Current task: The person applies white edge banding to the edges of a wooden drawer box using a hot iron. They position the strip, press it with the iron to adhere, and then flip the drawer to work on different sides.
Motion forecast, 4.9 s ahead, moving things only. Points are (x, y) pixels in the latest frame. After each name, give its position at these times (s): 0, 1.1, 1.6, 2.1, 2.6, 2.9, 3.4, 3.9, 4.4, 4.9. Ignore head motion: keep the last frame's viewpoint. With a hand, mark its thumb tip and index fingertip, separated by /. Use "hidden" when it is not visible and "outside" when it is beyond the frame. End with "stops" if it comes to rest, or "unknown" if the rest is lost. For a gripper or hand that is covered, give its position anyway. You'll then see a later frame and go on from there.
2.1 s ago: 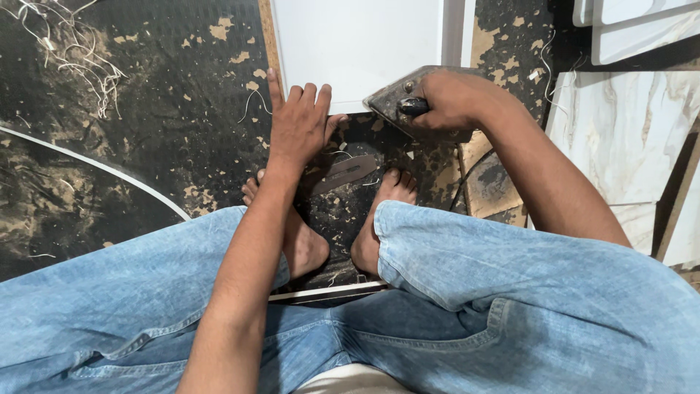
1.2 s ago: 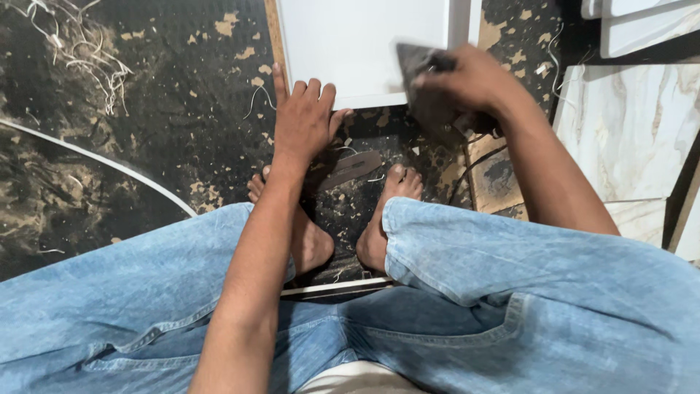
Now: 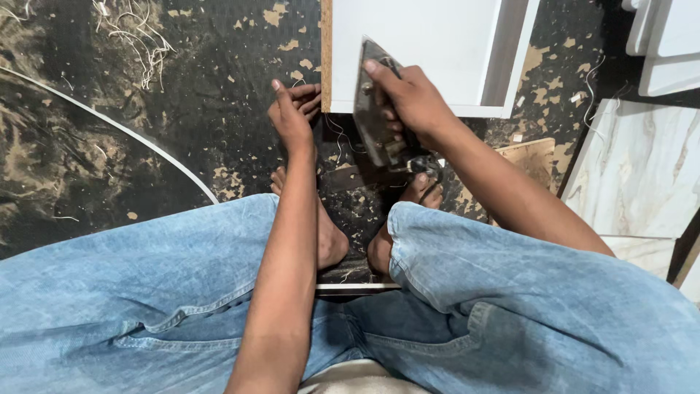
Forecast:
dark metal clothes iron: (381, 107) (356, 106) (355, 105) (354, 106) (356, 106) (356, 106) (359, 107) (396, 106) (497, 121) (506, 122)
left hand: (269, 79)/(311, 84) (273, 75)/(314, 83) (274, 75)/(315, 83) (274, 75)/(315, 83) (275, 72)/(317, 80) (277, 72)/(318, 80) (279, 70)/(319, 80) (302, 72)/(310, 68) (423, 116)/(425, 101) (424, 118)/(423, 102)
right hand: (370, 65)/(388, 107) (342, 60)/(355, 108) (342, 61)/(355, 108) (342, 61)/(355, 109) (343, 61)/(356, 107) (346, 58)/(358, 104) (352, 59)/(372, 107) (395, 62)/(404, 107) (512, 74)/(510, 121) (514, 75)/(509, 121)

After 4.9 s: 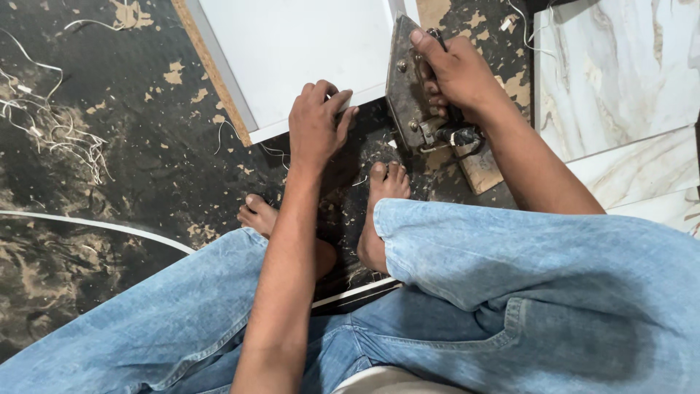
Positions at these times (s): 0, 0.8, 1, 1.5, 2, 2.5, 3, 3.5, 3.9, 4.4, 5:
dark metal clothes iron: (418, 90) (491, 126) (499, 124) stops
white wooden drawer box: (304, 49) (304, 49) (304, 49) (304, 49) (304, 49) (304, 49) (304, 49) (304, 49) (304, 49) (319, 54) (349, 63)
left hand: (357, 109)/(349, 94) (400, 95)/(393, 79) (399, 95)/(393, 80) (400, 93)/(394, 77) (363, 106)/(355, 65) (319, 126)/(303, 74) (311, 140)/(296, 82) (300, 145)/(274, 84) (318, 138)/(256, 74) unknown
right hand: (416, 36)/(433, 81) (492, 79)/(511, 84) (416, 101)/(417, 75) (405, 89)/(402, 77) (393, 102)/(387, 71) (364, 86)/(343, 54) (379, 99)/(358, 52) (371, 112)/(351, 58) (381, 115)/(372, 46) (324, 191)/(312, 172) (331, 189)/(322, 168)

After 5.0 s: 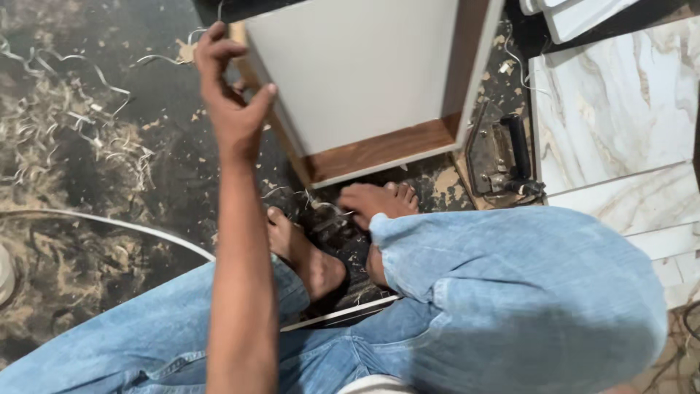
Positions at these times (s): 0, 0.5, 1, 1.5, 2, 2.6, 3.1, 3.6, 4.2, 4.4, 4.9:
white wooden drawer box: (366, 82) (357, 91) (322, 87) (328, 53) (324, 49) (326, 40) (326, 51) (321, 60) (327, 79) (330, 81) (295, 100)
flat slotted metal blade: hidden (370, 209) (372, 176) (351, 187) (372, 179) (379, 141) (385, 104) hidden hidden hidden (427, 154)
left hand: (268, 85)/(243, 50) (255, 117)/(246, 127) (311, 169)/(294, 152) (328, 85)/(297, 17) (324, 111)/(300, 25) (328, 115)/(296, 21) (328, 110)/(298, 28) (327, 104)/(306, 54) (327, 103)/(309, 75) (326, 97)/(307, 71) (236, 56)/(231, 42)
right hand: (344, 208)/(337, 187) (368, 182)/(365, 162) (376, 155)/(370, 153) (342, 150)/(340, 147) (359, 120)/(359, 119) (393, 24)/(393, 34) (396, 82)/(393, 60) (368, 137)/(342, 116) (347, 164)/(338, 153) (357, 156)/(347, 139) (363, 133)/(382, 102)

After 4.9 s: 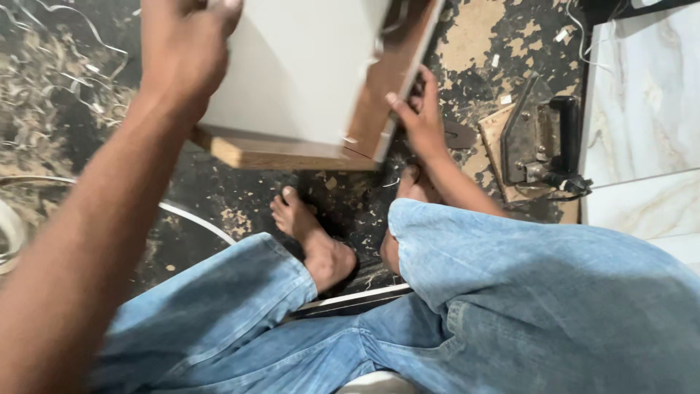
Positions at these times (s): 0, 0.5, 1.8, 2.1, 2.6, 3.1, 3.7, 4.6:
white wooden drawer box: (312, 71) (315, 75) (332, 47) (321, 56) stops
long white edge banding strip: (186, 214) (186, 214) (186, 214) (186, 214) (151, 204) (156, 162) (196, 169) (223, 161)
left hand: (243, 16)/outside (252, 102)/(251, 87) (308, 148)/(308, 142) (254, 167)/(255, 149) (201, 220)/(205, 208) (299, 157)/(294, 137) (330, 170)/(329, 137) (387, 129)/(399, 112)
right hand: (386, 108)/(410, 71) (392, 83)/(406, 31) (522, 252)/(525, 248) (455, 180)/(466, 162) (376, 140)/(372, 113) (346, 152)/(338, 138) (371, 147)/(367, 142) (428, 111)/(433, 103)

